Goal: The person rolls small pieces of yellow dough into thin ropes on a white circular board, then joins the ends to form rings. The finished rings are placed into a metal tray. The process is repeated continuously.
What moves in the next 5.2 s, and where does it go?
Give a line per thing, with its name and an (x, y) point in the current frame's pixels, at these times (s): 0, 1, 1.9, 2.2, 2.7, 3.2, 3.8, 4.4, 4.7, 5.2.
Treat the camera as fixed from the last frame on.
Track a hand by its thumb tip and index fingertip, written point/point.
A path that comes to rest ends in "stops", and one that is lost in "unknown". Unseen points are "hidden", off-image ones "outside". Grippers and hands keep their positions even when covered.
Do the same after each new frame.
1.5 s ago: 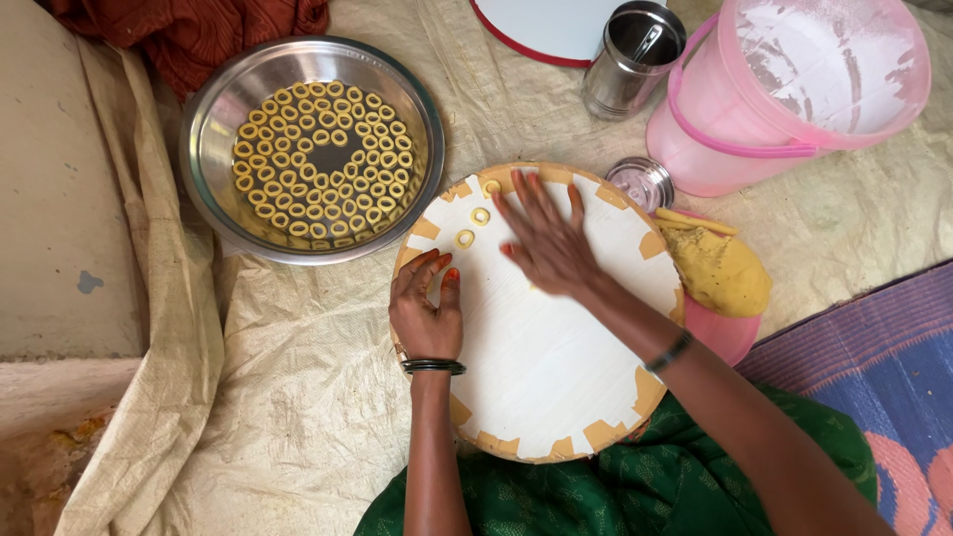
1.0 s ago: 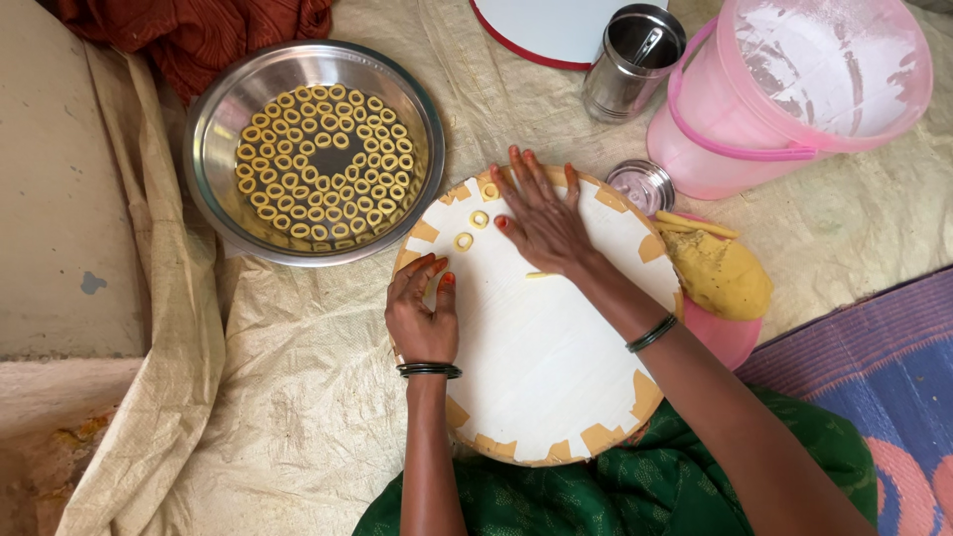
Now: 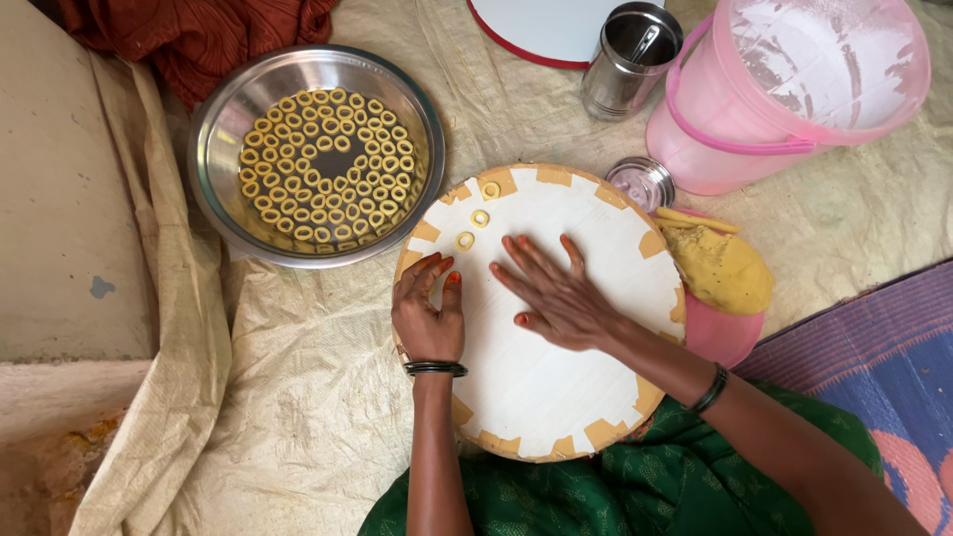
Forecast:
yellow dough piece (rope/ring): hidden hidden (531, 288) (538, 293) (522, 287) (524, 287) (530, 292) (505, 277) (509, 289) (511, 283)
left hand: (451, 280)/(450, 262) (450, 286)/(450, 265) (506, 287)/(507, 271) (524, 305)/(528, 305) (508, 289)/(521, 285) (518, 298)/(526, 280) (528, 309)/(533, 291) (491, 286)/(506, 276) (501, 294)/(510, 290) (508, 290)/(516, 287)
right hand: (509, 318)/(495, 263) (505, 256)/(498, 207) (553, 287)/(551, 274) (553, 292)/(549, 278) (538, 300)/(538, 293) (537, 306)/(531, 294) (540, 302)/(544, 289) (551, 288)/(544, 297) stops

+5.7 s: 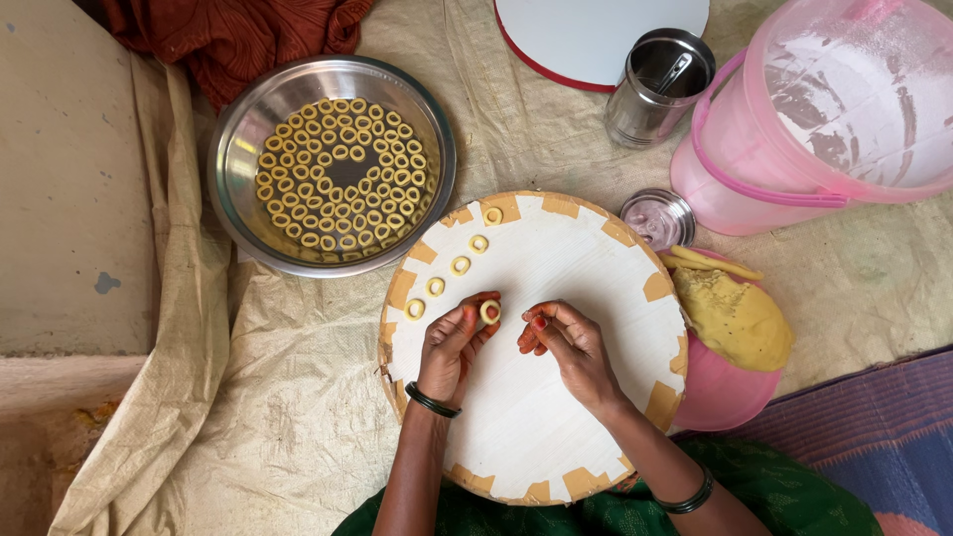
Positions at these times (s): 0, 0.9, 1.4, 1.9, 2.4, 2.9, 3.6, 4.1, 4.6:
yellow dough piece (rope/ring): (490, 311) (513, 319) (525, 323) (556, 292) (390, 165) (377, 154) hidden hidden hidden
left hand: (471, 309)/(493, 303) (528, 347)/(530, 329) (461, 312)/(461, 296) (356, 286)/(349, 272) (353, 280)/(348, 263) (363, 280)/(358, 263) stops
right hand: (537, 320)/(526, 325) (539, 329)/(526, 312) (539, 328)/(526, 310) (552, 297)/(548, 280) (394, 171)/(385, 165) (390, 161)/(378, 160) (408, 159)/(393, 160) (412, 173)/(386, 163) (412, 156)/(395, 148)

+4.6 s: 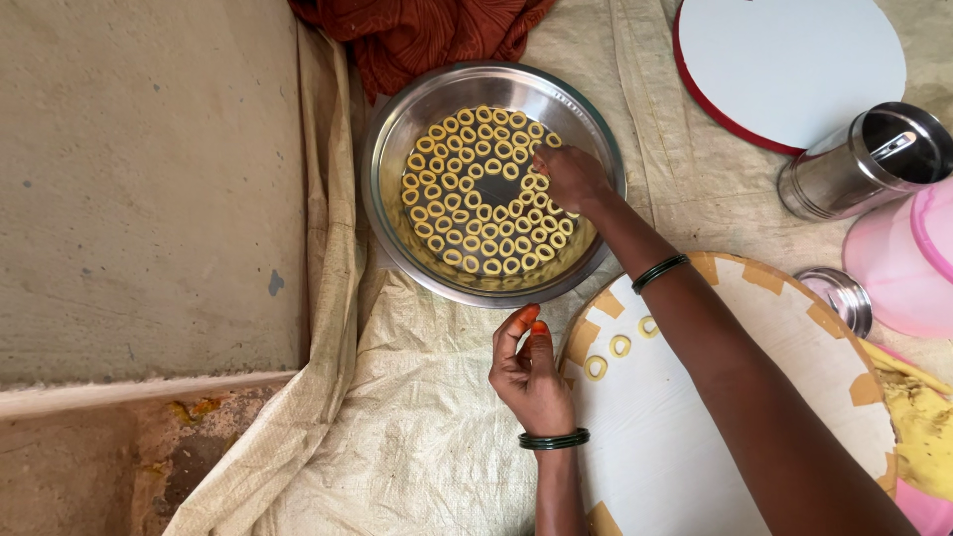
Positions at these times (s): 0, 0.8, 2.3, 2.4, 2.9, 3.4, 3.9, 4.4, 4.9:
small yellow dough ring: hidden hidden (624, 265) (573, 235) (491, 189) (494, 186) (494, 186) (494, 186) hidden
small yellow dough ring: (695, 276) (695, 276) (695, 276) (695, 276) (695, 276) (695, 276) (695, 276) (692, 270) (520, 190)
right hand: (558, 179)/(540, 167) (559, 188)/(529, 168) (628, 265)/(628, 257) (577, 235)/(578, 224) (501, 188)/(493, 189) (507, 184)/(493, 171) (686, 252)/(675, 240) (697, 274)/(691, 263) (529, 189)/(520, 188)

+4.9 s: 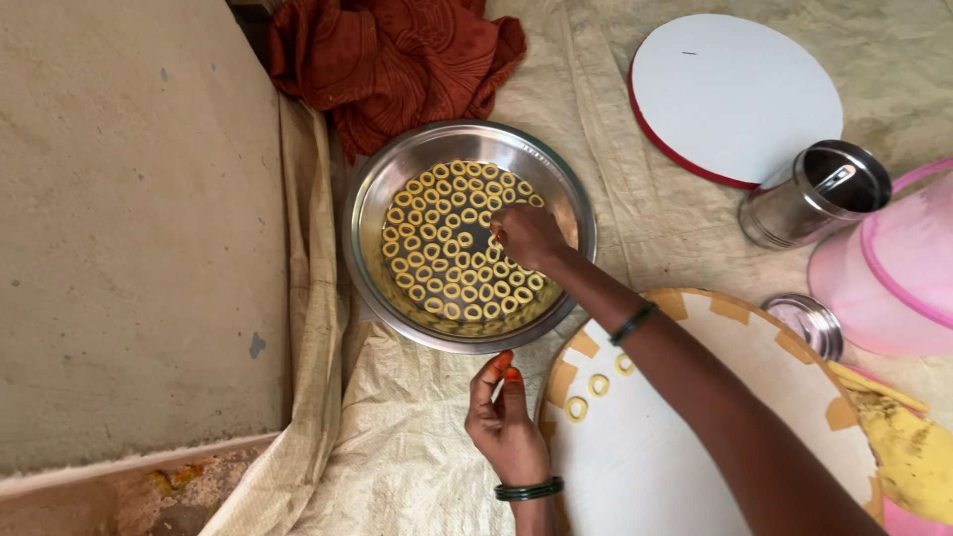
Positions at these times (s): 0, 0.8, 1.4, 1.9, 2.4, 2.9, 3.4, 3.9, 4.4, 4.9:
small yellow dough ring: (496, 238) (479, 232) (474, 231) hidden hidden hidden hidden hidden hidden hidden
small yellow dough ring: (625, 363) (625, 363) (625, 363) (625, 363) (626, 363) (503, 231) (486, 241) hidden hidden hidden
left hand: (512, 375)/(507, 354) (519, 375)/(513, 352) (517, 373)/(511, 349) (511, 372)/(506, 352) (517, 370)/(513, 351) (515, 369)/(513, 349) (518, 372)/(514, 346) (512, 371)/(509, 346) (504, 368)/(499, 348) (551, 381)/(550, 359)
right hand: (504, 237)/(496, 236) (488, 229)/(472, 215) (483, 238)/(484, 230) (580, 288)/(575, 278) (637, 363)/(628, 352) (507, 229)/(499, 225) (498, 237)/(482, 238) (498, 226)/(496, 220) (679, 362)/(671, 361) (733, 446)/(720, 468)

